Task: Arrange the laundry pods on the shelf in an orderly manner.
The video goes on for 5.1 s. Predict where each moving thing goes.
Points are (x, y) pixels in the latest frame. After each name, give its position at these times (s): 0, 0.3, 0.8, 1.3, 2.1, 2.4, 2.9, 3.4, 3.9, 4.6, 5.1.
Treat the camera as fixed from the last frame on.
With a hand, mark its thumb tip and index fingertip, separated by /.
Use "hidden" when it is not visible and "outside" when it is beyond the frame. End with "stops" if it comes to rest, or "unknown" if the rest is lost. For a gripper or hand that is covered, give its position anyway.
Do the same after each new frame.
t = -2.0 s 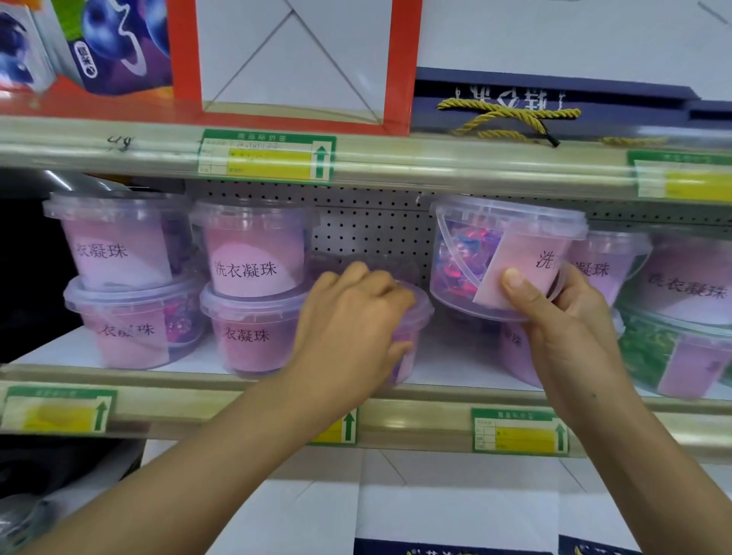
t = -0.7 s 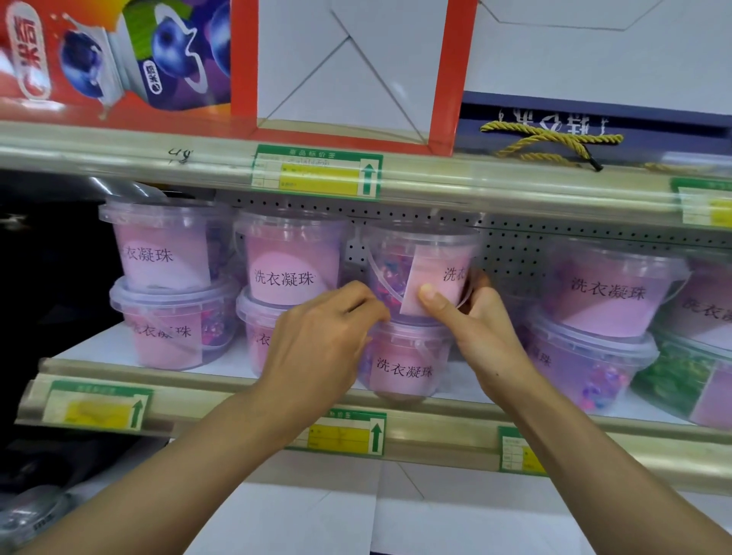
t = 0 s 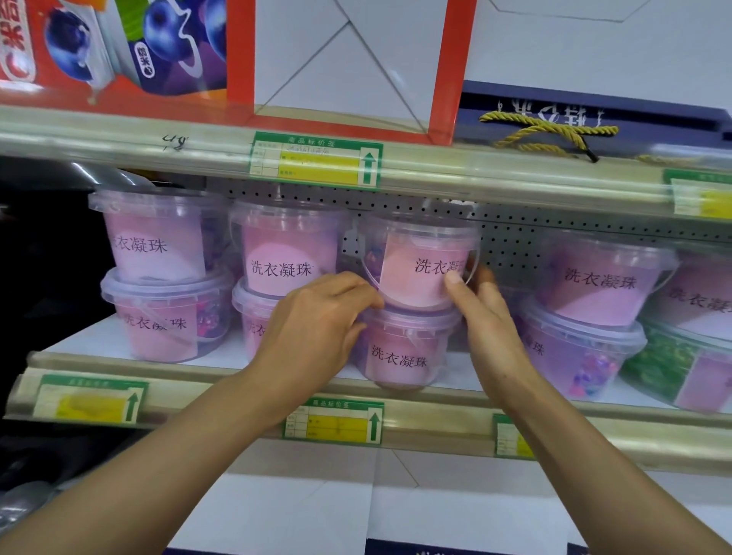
pink-labelled tub of purple pods: hidden hidden (492, 313) (492, 313) (511, 315) (504, 314) (492, 310) hidden hidden hidden hidden
pink-labelled tub of purple pods: (600, 280) (600, 280) (600, 280) (600, 280) (600, 280) (600, 280) (600, 280) (539, 259) (501, 266) (517, 271) (529, 272)
pink-labelled tub of purple pods: (575, 352) (575, 352) (575, 352) (575, 352) (575, 352) (575, 352) (575, 352) (572, 351) (527, 349) stops
left hand: (353, 335)/(376, 310) (351, 339)/(370, 312) (346, 329)/(369, 308) (487, 338)/(506, 314) (511, 298)/(522, 274) (491, 297)/(504, 279) (481, 270)/(485, 262) (493, 338)/(508, 276) (447, 381)/(485, 328) (475, 356)/(516, 305) (484, 360)/(512, 304)
right hand: (439, 267)/(450, 250) (430, 277)/(441, 261) (471, 326)/(501, 287) (591, 358)/(618, 333) (663, 375)/(703, 350) (662, 374)/(702, 351) (652, 368)/(687, 345) (584, 346)/(609, 330) (564, 336)/(568, 318) (531, 298)/(576, 225) (534, 279)/(598, 231)

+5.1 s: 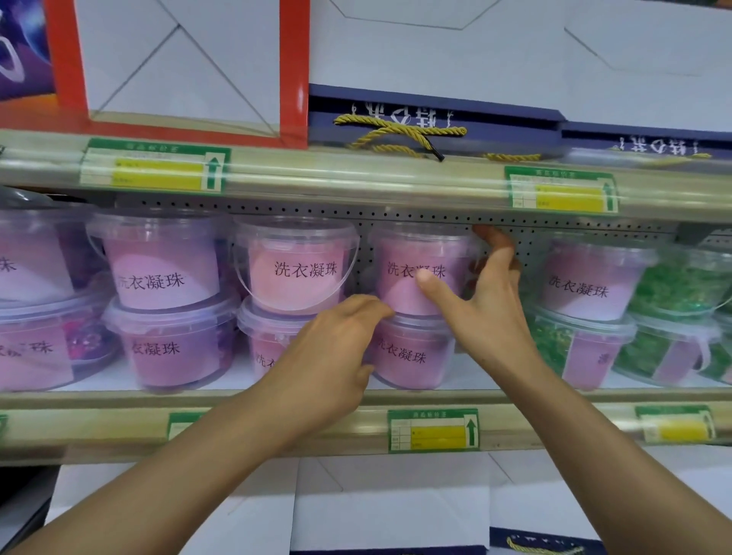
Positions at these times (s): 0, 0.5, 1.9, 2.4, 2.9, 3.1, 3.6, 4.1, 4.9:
pink-labelled tub of green pods: hidden hidden (516, 315) (516, 315) (498, 314) (487, 314) (484, 316) (485, 313) hidden
pink-labelled tub of green pods: (592, 278) (592, 278) (592, 278) (592, 278) (592, 278) (592, 278) (592, 278) (592, 278) (536, 277)
pink-labelled tub of green pods: (580, 347) (580, 347) (580, 347) (580, 347) (580, 347) (580, 347) (580, 347) (580, 347) (525, 352)
left hand: (371, 359)/(397, 301) (367, 342)/(393, 288) (409, 350)/(429, 316) (506, 324)/(515, 293) (494, 278)/(496, 276) (477, 277)/(481, 268) (475, 293)/(483, 279) (472, 274)/(478, 270) (498, 362)/(507, 283)
right hand: (413, 276)/(473, 226) (454, 309)/(464, 290) (560, 327)/(569, 290) (612, 344)/(614, 316) (612, 358)/(619, 330) (614, 357)/(622, 330) (617, 354)/(622, 327) (613, 354)/(619, 329) (542, 350)/(555, 324)

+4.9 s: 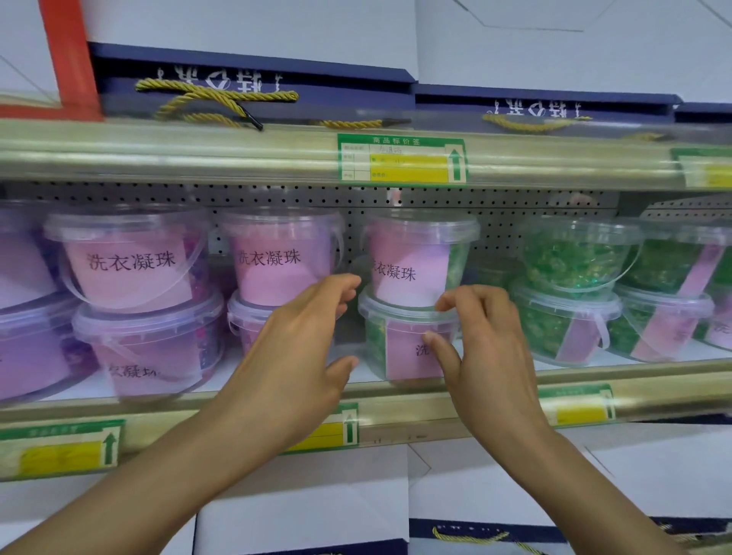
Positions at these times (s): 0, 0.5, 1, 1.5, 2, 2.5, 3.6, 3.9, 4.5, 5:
pink-labelled tub of green pods: hidden hidden hidden hidden hidden (487, 291) (484, 296) (483, 301) stops
left hand: (363, 353)/(370, 267) (375, 345)/(368, 253) (410, 343)/(381, 225) (416, 350)/(388, 240) (405, 358)/(389, 264) (437, 383)/(455, 324) (476, 282)/(480, 263) (483, 260)/(479, 264) (456, 260)/(453, 259) (459, 266)/(459, 261)
right hand: (427, 337)/(437, 309) (404, 338)/(438, 281) (438, 243)/(448, 240) (456, 270)/(441, 259) (456, 300)/(459, 270) (600, 340)/(623, 294) (601, 334)/(602, 307) (602, 336)/(605, 306) (597, 331)/(605, 307) (593, 336)/(602, 298)

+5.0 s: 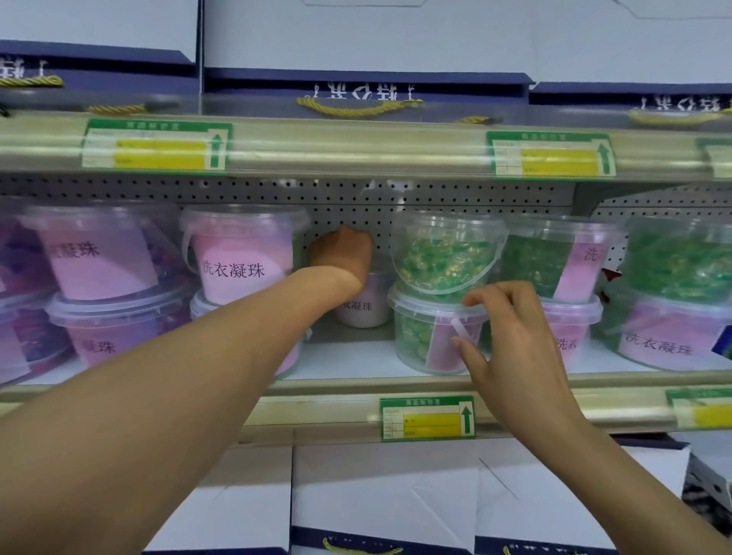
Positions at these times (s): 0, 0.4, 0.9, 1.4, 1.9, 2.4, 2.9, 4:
pink-labelled tub of green pods: (447, 255) (447, 255) (379, 251) (369, 255) (380, 261) (371, 256) stops
pink-labelled tub of green pods: (437, 333) (437, 333) (358, 336) (343, 339) stops
left hand: (341, 264)/(350, 260) (364, 294)/(377, 255) (298, 317)/(313, 272) (334, 315)/(321, 228) (333, 325)/(319, 248) (343, 339)/(334, 249) (353, 347)/(345, 259) (432, 353)/(441, 270)
right hand: (457, 342)/(465, 301) (457, 334)/(462, 297) (370, 321)/(378, 300) (377, 281)/(398, 244) (394, 307)/(438, 249) (392, 283)/(422, 214) (404, 261)/(432, 207) (573, 321)/(584, 282)

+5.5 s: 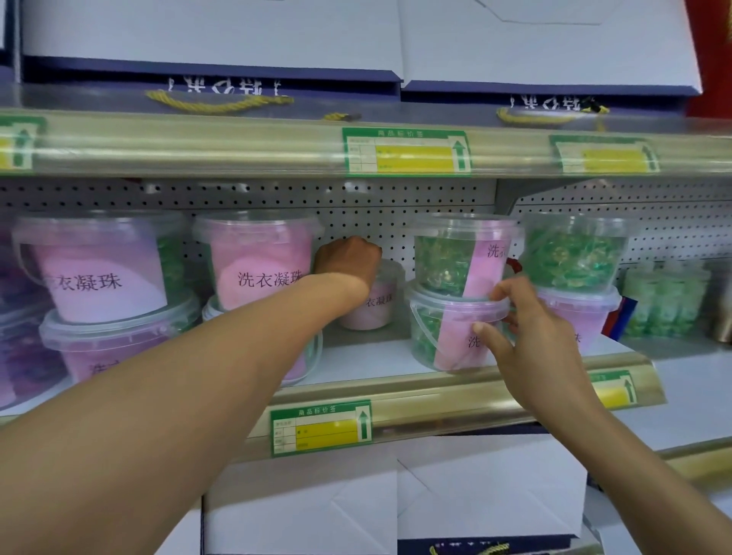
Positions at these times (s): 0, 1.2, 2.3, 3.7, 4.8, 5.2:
pink-labelled tub of green pods: (462, 256) (388, 257) stops
pink-labelled tub of green pods: (455, 328) (373, 341) (420, 330) stops
pink-labelled tub of green pods: hidden (470, 287) (489, 302) (459, 304) (464, 302) (467, 301)
pink-labelled tub of green pods: (575, 253) (575, 253) (575, 253) (575, 253) (548, 255) (516, 255)
pink-labelled tub of green pods: (578, 317) (578, 317) (578, 317) (578, 317) (538, 328) (521, 328)
left hand: (347, 263)/(357, 262) (338, 346)/(360, 283) (481, 284)/(488, 267) (458, 275)/(471, 261) (479, 298)/(511, 253) (437, 309)/(457, 271)
right hand: (471, 326)/(489, 303) (387, 330)/(407, 300) (581, 313)/(597, 292) (578, 314)/(602, 290) (557, 317)/(576, 296) (546, 318)/(559, 296)

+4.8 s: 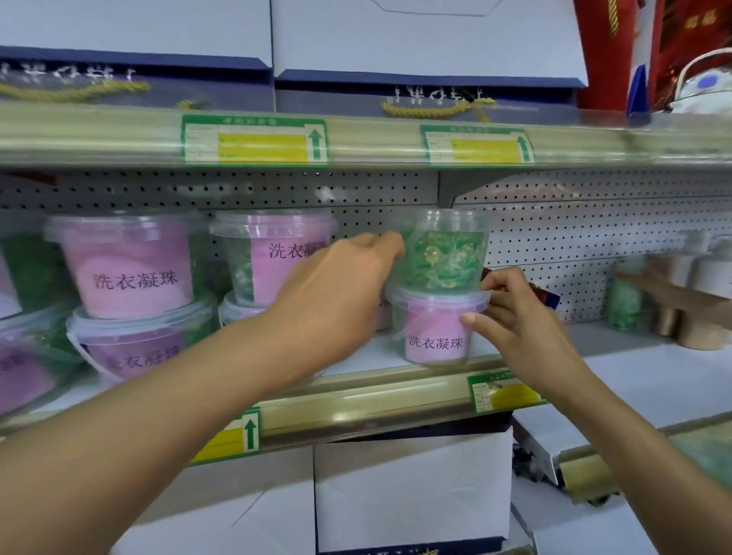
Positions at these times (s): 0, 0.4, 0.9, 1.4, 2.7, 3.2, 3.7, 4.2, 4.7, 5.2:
pink-labelled tub of green pods: (441, 251) (420, 252) (421, 251) (408, 252) (431, 256) (455, 246) (446, 248) (402, 250) (390, 249) (397, 253)
pink-labelled tub of green pods: (436, 326) (416, 327) (416, 327) (401, 329) (392, 333) stops
left hand: (367, 296)/(399, 249) (318, 309)/(343, 268) (329, 321)/(344, 280) (318, 325)/(337, 283) (423, 317)/(384, 202) (430, 304)/(414, 171) (439, 312)/(431, 166) (373, 328)/(372, 229) (396, 337)/(364, 228) (401, 331)/(361, 228)
right hand: (461, 314)/(477, 292) (449, 316)/(461, 293) (444, 329)/(458, 291) (431, 321)/(445, 294) (411, 279)/(468, 234) (489, 245)/(454, 232) (451, 308)/(468, 175) (430, 299)/(441, 193) (400, 246)/(432, 208) (439, 249)/(443, 211)

